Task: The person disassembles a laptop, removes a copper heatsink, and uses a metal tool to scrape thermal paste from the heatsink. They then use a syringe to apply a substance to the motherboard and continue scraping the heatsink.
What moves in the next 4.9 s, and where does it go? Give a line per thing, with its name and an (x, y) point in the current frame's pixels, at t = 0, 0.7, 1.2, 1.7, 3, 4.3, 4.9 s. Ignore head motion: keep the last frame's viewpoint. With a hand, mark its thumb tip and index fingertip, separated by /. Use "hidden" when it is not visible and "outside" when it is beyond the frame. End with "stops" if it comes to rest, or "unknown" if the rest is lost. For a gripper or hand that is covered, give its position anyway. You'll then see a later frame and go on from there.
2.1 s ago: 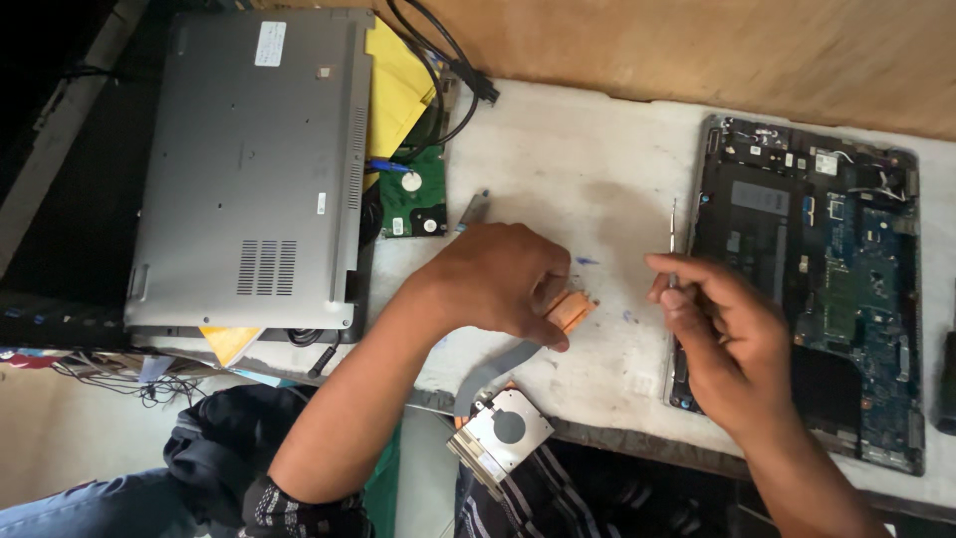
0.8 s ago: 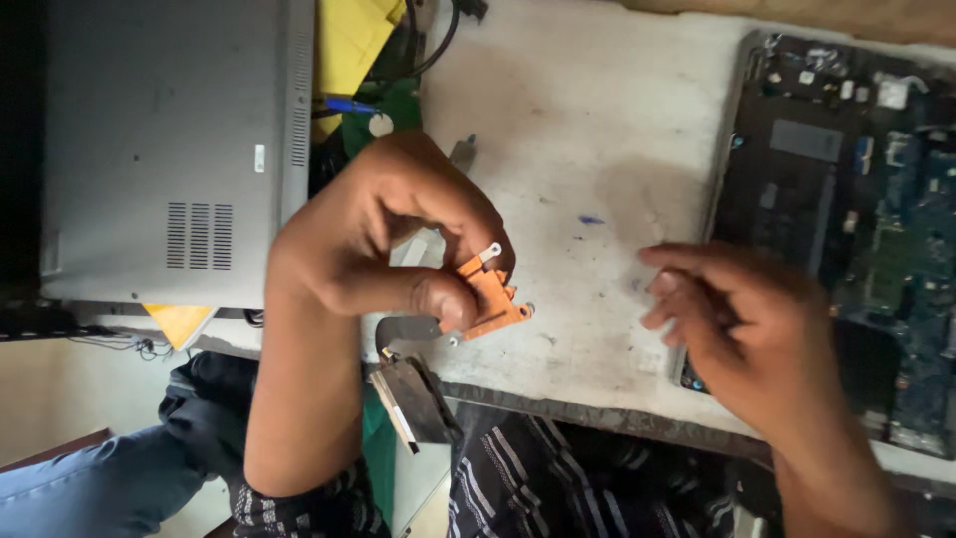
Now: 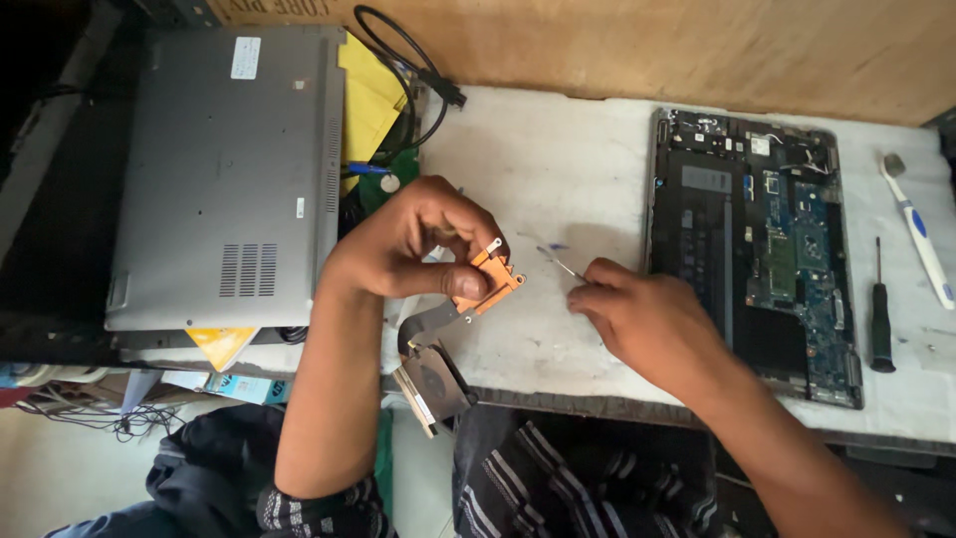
copper heatsink with fan: (426, 324) (422, 328) (476, 302) (572, 332) (538, 332) (881, 246) (841, 273)
thin metal spatula tool: (586, 281) (746, 388) outside hidden outside stops
opened laptop with exposed motherboard: (750, 251) (750, 251) (750, 251) (753, 268) (683, 268) stops
left hand: (479, 291)/(483, 278) (456, 299)/(463, 287) (519, 272)/(540, 235) (621, 273)/(639, 244) (598, 279)/(616, 264) (780, 182)/(810, 126) (723, 201)/(744, 161)
right hand: (596, 315)/(580, 307) (720, 385)/(699, 370) outside (898, 258)/(896, 267) (826, 251)/(809, 243) (935, 241)/(946, 222) (911, 245)/(927, 239)

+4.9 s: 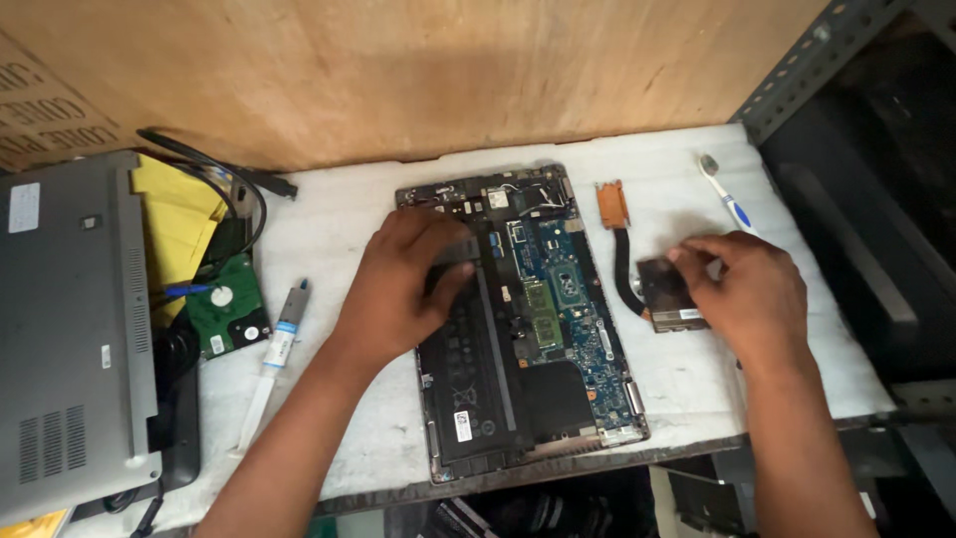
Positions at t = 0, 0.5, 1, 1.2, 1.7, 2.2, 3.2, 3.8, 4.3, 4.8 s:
copper heatsink with fan: (639, 284) (626, 270) stops
thin metal spatula tool: (770, 326) (770, 326) (785, 326) (771, 244) (606, 195) (728, 121) (619, 205) (597, 198) stops
left hand: (461, 273)/(461, 235) (468, 275)/(478, 247) (462, 276)/(470, 247) (459, 280)/(469, 254) (468, 279)/(477, 244) (473, 284)/(482, 247) (475, 286)/(477, 245) (470, 286)/(471, 245) (471, 290)/(472, 251) (472, 292)/(474, 254)
right hand: (674, 252)/(689, 242) (798, 261)/(811, 252) (775, 297)/(790, 282) (778, 220)/(783, 167) (613, 202)/(606, 191) (704, 125)/(708, 118) (575, 254)/(564, 246) (560, 255)/(559, 245) stops

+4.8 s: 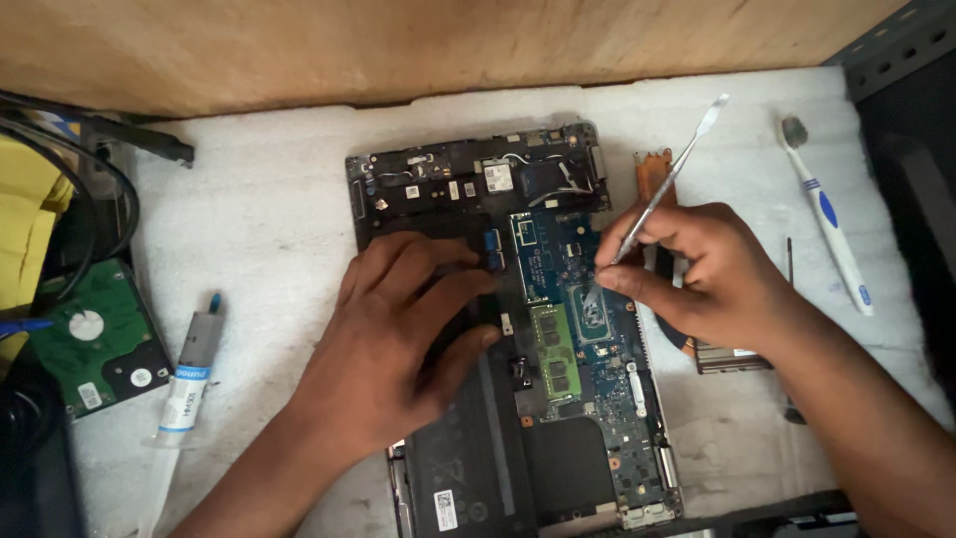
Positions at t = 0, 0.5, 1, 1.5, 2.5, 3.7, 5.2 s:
thin metal spatula tool: (659, 197) (657, 197) (657, 201) (656, 210) (644, 210) (640, 215) (628, 215)
left hand: (484, 339)/(492, 285) (486, 340)/(493, 285) (486, 342)/(492, 291) (494, 352)/(500, 305) stops
right hand: (604, 281)/(608, 267) (603, 283)/(605, 266) (606, 287)/(611, 271) (611, 293)/(617, 281) (606, 291)/(606, 276) (604, 302)/(603, 283) (602, 312)/(597, 292)

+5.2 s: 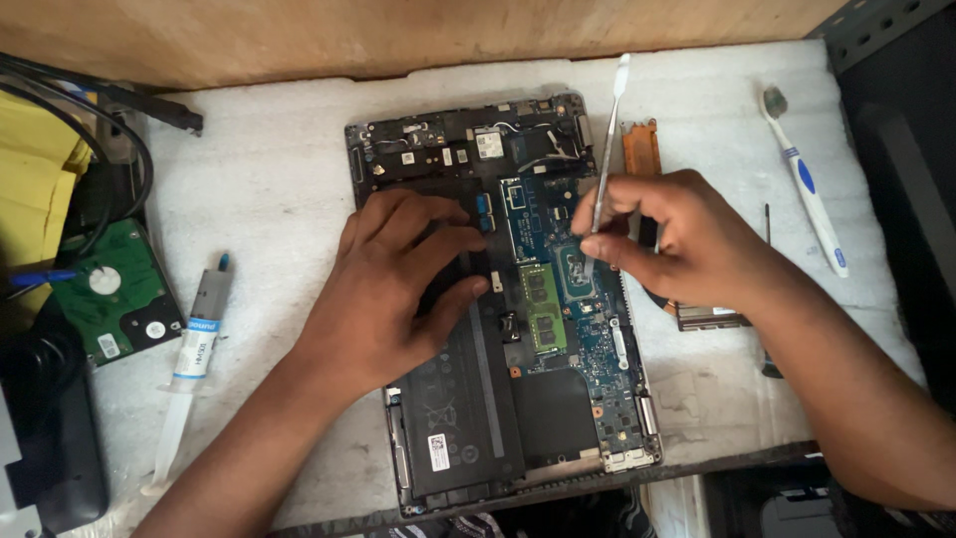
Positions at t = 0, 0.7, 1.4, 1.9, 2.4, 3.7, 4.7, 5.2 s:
thin metal spatula tool: (606, 164) (604, 167) (607, 163) (602, 165) (608, 165) (620, 154) (694, 99) (674, 119)
right hand: (581, 258)/(577, 240) (584, 256)/(582, 240) (584, 252)/(583, 240) (583, 255)/(581, 240) (587, 254)/(585, 239) (591, 240)/(587, 197) (626, 177)/(653, 140) (615, 182)/(640, 150)

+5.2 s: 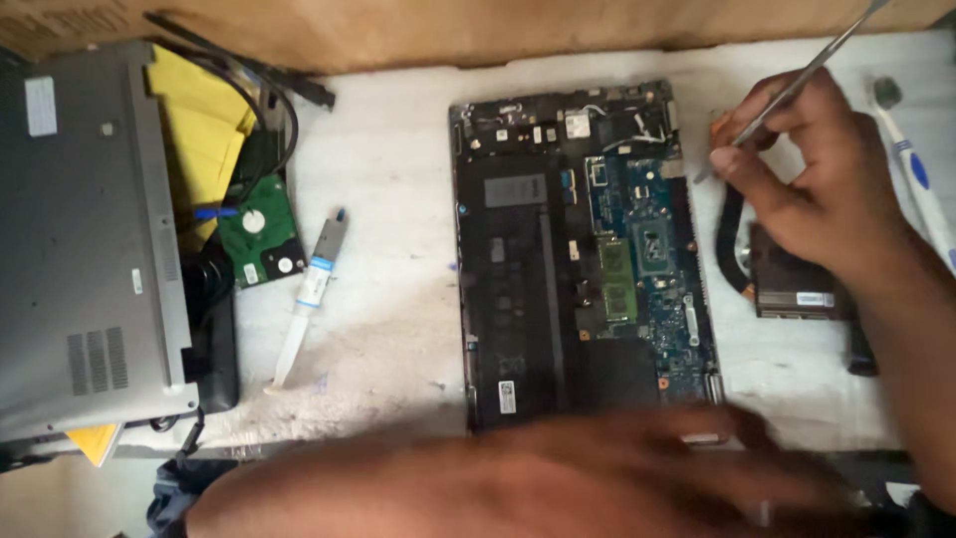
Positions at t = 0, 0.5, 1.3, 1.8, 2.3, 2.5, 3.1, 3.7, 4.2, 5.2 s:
thin metal spatula tool: (792, 87) (775, 106) (751, 103) (731, 106) (721, 111) (722, 110) (716, 110) stops
right hand: (717, 154)/(749, 120) (716, 159)/(746, 126) (689, 183)/(693, 155) (676, 187)/(682, 157) (668, 191)/(677, 161) (668, 190)/(679, 164) (668, 190)/(677, 164) (668, 190)/(679, 165) (667, 189)/(676, 165) (660, 193)/(671, 167)

